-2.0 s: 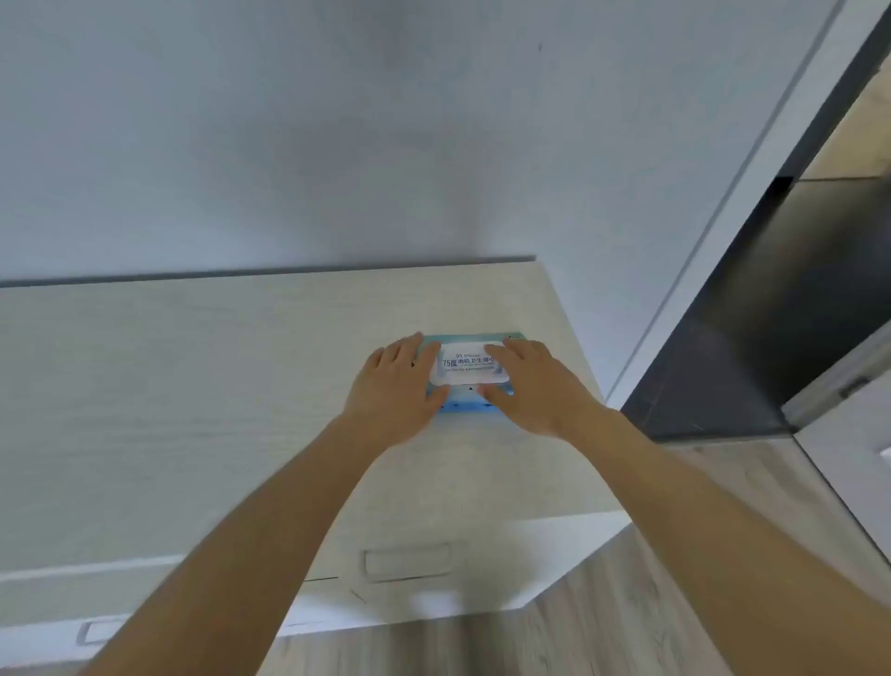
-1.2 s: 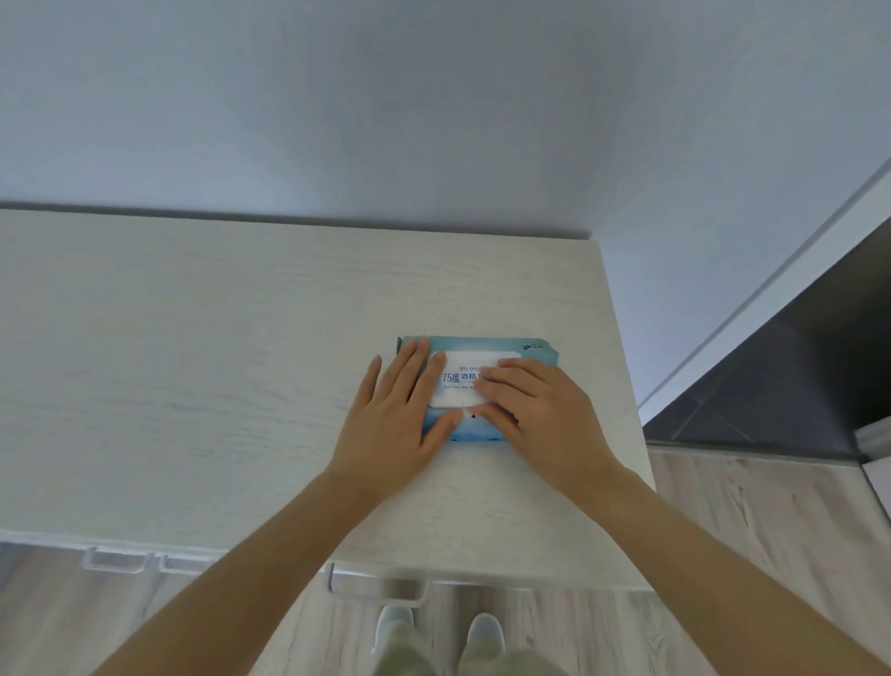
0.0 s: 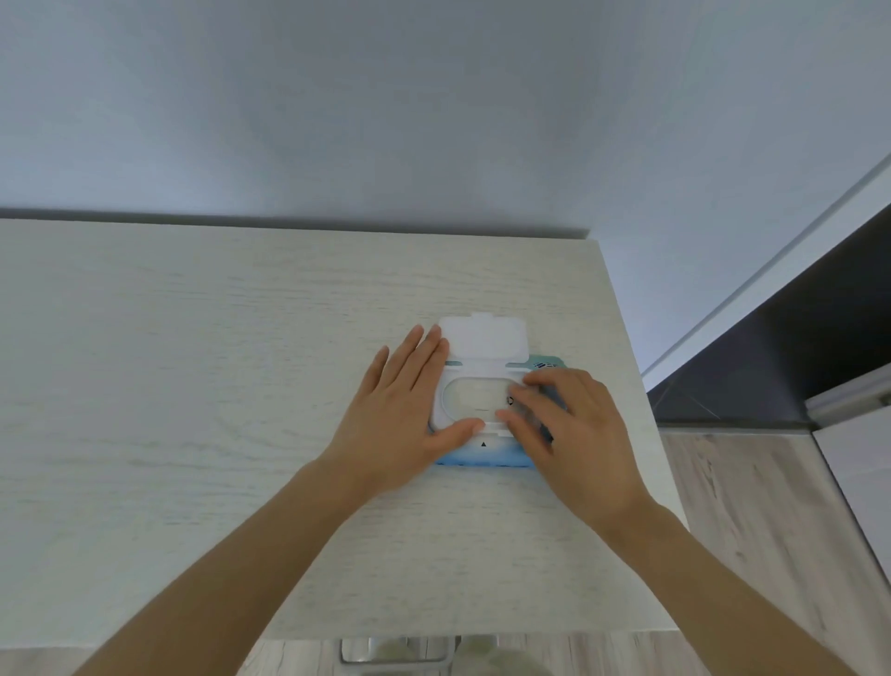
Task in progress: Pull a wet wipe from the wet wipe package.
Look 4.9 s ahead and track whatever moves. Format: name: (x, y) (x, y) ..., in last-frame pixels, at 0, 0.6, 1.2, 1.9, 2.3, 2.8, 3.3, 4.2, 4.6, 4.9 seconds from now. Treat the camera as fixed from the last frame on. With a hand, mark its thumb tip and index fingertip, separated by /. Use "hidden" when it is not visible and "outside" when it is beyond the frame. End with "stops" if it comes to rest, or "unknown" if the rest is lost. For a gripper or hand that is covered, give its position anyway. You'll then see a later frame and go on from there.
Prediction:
left hand: (476, 416)/(440, 323) (478, 414)/(436, 324) (479, 423)/(440, 326) (480, 418)/(441, 326) (481, 417)/(440, 327) (480, 419)/(440, 329) (483, 420)/(442, 331) (469, 417)/(460, 358) stops
right hand: (505, 404)/(521, 394) (499, 413)/(502, 408) (498, 410)/(512, 398) (507, 409)/(520, 395) (507, 399)/(514, 391) (503, 395)/(507, 396) (466, 378)/(465, 399) (470, 396)/(474, 390) (498, 389)/(490, 383) (504, 417)/(495, 403)

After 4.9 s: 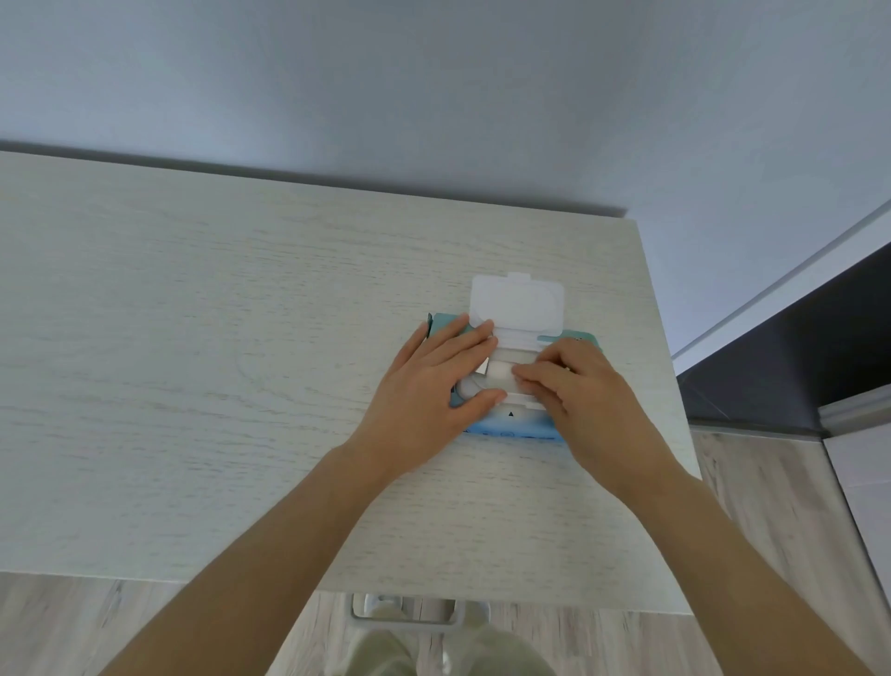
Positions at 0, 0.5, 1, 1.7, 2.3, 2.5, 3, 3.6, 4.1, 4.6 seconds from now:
white wet wipe: hidden (497, 371) (515, 359) (513, 359) (513, 361) (515, 368) (514, 374) (541, 358) (579, 347) (585, 348)
left hand: (500, 388)/(493, 324) (502, 387)/(491, 325) (502, 396)/(491, 325) (501, 399)/(488, 330) (502, 399)/(490, 329) (501, 398)/(489, 329) (502, 398)/(489, 330) (500, 398)/(489, 330) (505, 396)/(498, 317) (520, 419)/(523, 360)
right hand: (533, 389)/(524, 375) (503, 364)/(494, 338) (541, 337)/(520, 330) (531, 341)/(504, 311) (540, 360)/(509, 333) (505, 366)/(503, 365) (503, 373)/(501, 355) (535, 346)/(515, 341) (562, 333)/(546, 337) (572, 337)/(562, 351)

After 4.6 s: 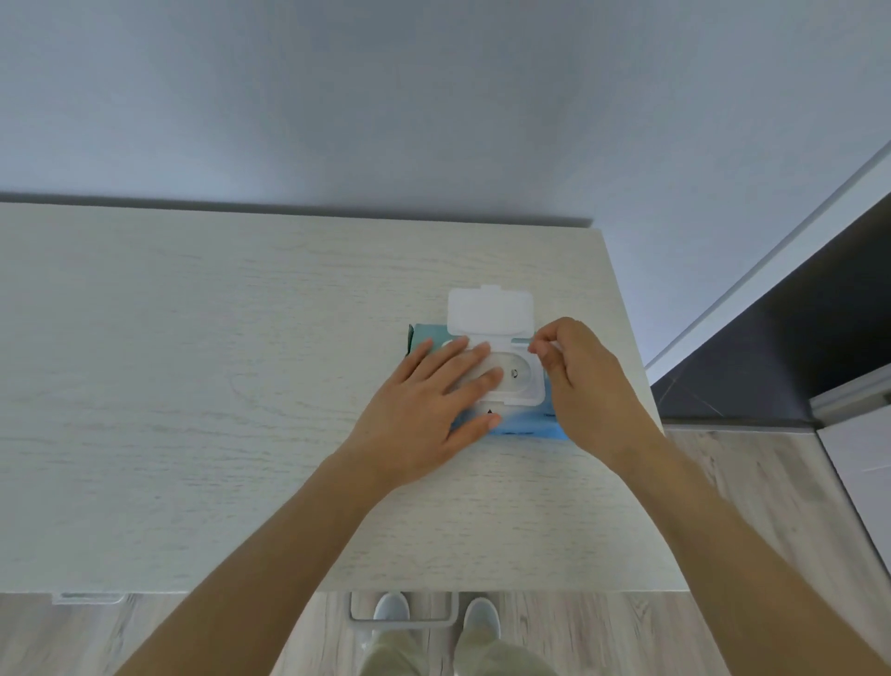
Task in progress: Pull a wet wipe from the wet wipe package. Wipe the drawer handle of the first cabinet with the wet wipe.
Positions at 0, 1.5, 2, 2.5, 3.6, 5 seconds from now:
white wet wipe: (551, 347) (581, 368) (544, 409) (437, 627) (472, 646) (466, 652)
left hand: (496, 416)/(499, 363) (487, 417)/(476, 374) (476, 466)/(442, 407) (339, 647)/(327, 555) (370, 572)/(307, 559) (371, 575)/(307, 565)
right hand: (539, 338)/(531, 351) (550, 351)/(552, 362) (521, 398)/(518, 421) (418, 608)/(399, 626) (459, 628)/(455, 631) (450, 636)/(449, 642)

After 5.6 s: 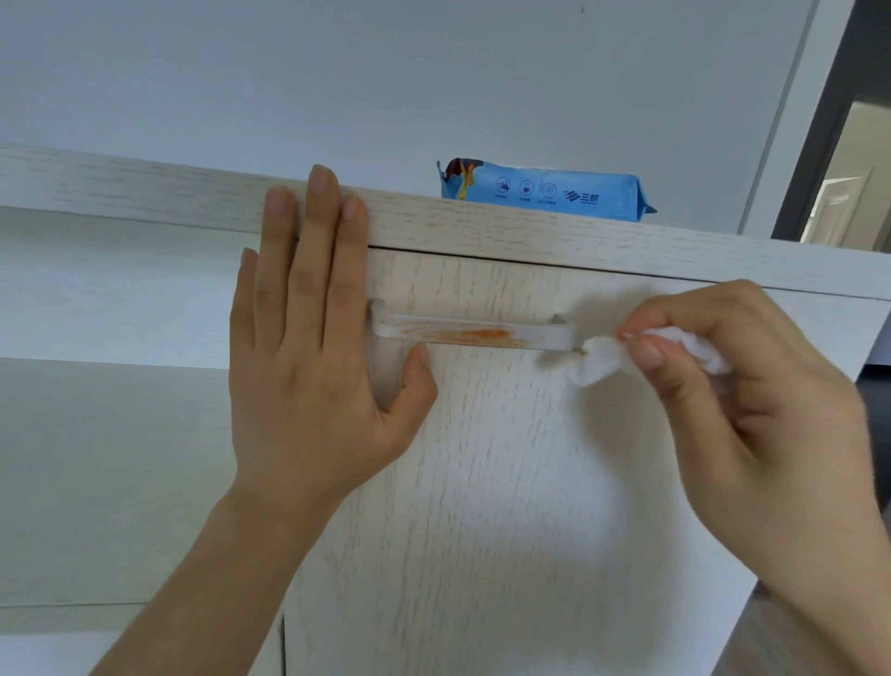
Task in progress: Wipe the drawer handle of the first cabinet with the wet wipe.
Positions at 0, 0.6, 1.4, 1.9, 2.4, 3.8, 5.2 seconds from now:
white wet wipe: (643, 351) (603, 349) (611, 353) (596, 331) (589, 356) (544, 343) (530, 334)
right hand: (645, 329)/(625, 333) (573, 353)/(593, 296) (599, 348)/(621, 300) (574, 329)/(611, 269) (573, 337)/(587, 295) (540, 338)/(553, 304) (516, 337)/(527, 292)

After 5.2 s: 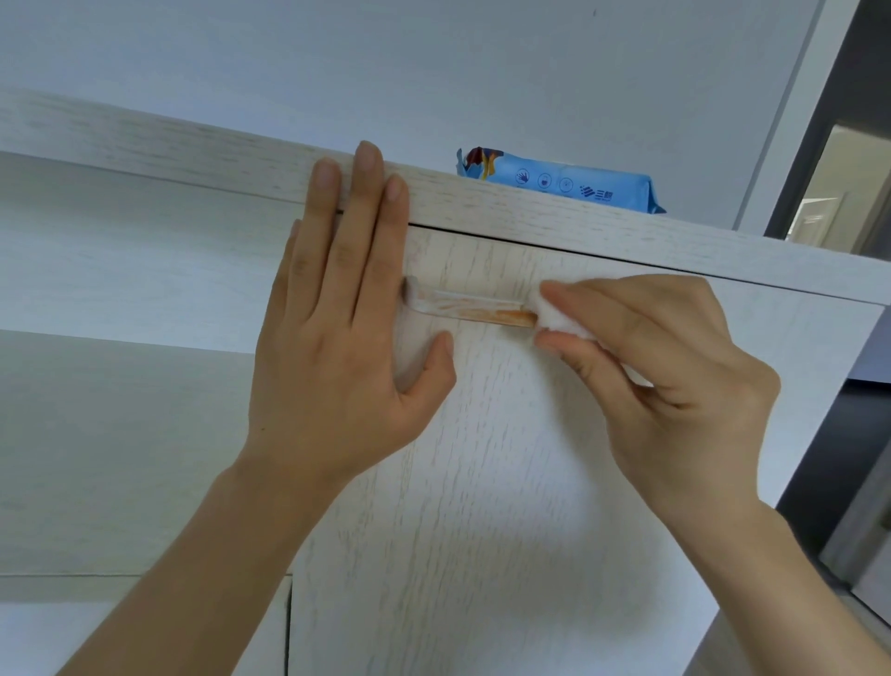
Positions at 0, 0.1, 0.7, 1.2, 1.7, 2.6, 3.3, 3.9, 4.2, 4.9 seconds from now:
white wet wipe: (561, 316) (563, 315) (537, 311) (519, 317) (508, 318) (486, 312) (495, 310) (482, 337) (495, 311) (501, 316)
left hand: (436, 309)/(373, 179) (436, 311)/(375, 181) (436, 315)/(378, 186) (436, 311)/(376, 186) (430, 315)/(376, 188) (433, 312)/(375, 186) (430, 315)/(379, 186) (431, 321)/(380, 195) stops
right hand: (547, 319)/(562, 276) (553, 320)/(564, 276) (537, 298)/(538, 268) (519, 309)/(520, 274) (510, 306)/(515, 267) (491, 298)/(492, 262) (487, 303)/(491, 264) (486, 285)/(477, 251) (470, 318)/(488, 253) (484, 313)/(494, 272)

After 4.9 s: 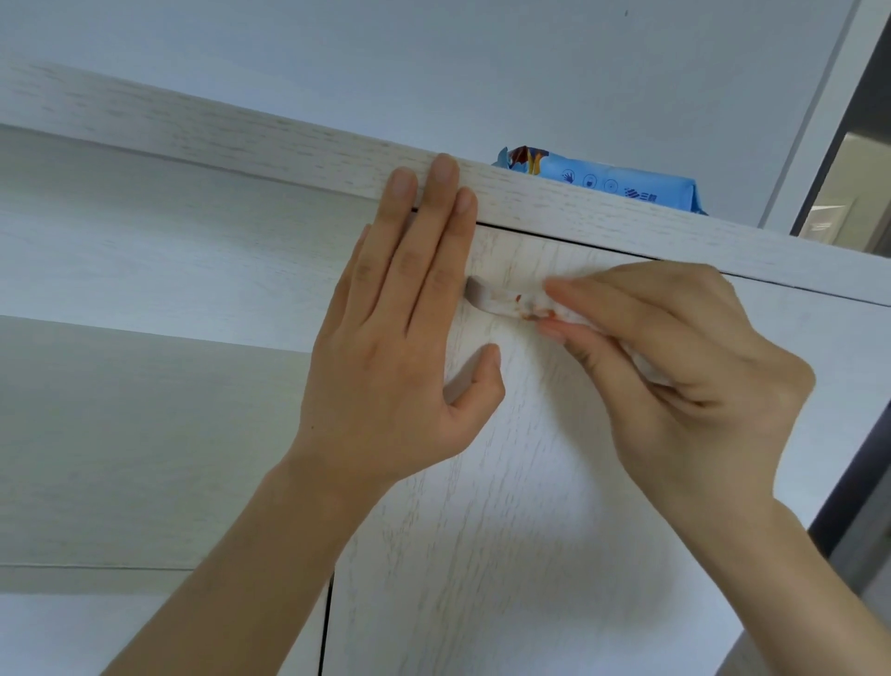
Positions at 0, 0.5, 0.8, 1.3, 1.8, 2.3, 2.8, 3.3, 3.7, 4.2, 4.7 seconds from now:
white wet wipe: (574, 318) (520, 315) (549, 307) (487, 302) (516, 294) (520, 277) (519, 307) (472, 280) (465, 287) (485, 301) (639, 327)
left hand: (484, 322)/(446, 195) (475, 325)/(447, 201) (470, 334)/(441, 209) (478, 321)/(426, 208) (478, 331)/(424, 205) (482, 330)/(428, 206) (483, 328)/(425, 208) (475, 323)/(425, 208) (475, 320)/(423, 207) (482, 322)/(420, 211) (480, 328)/(414, 210)
right hand: (554, 314)/(570, 273) (524, 315)/(532, 285) (538, 310)/(556, 273) (491, 297)/(493, 275) (492, 283)/(486, 267) (491, 248)/(480, 251) (508, 296)/(503, 250) (486, 279)/(483, 235) (482, 280)/(482, 275) (507, 288)/(506, 272) (637, 319)/(652, 289)

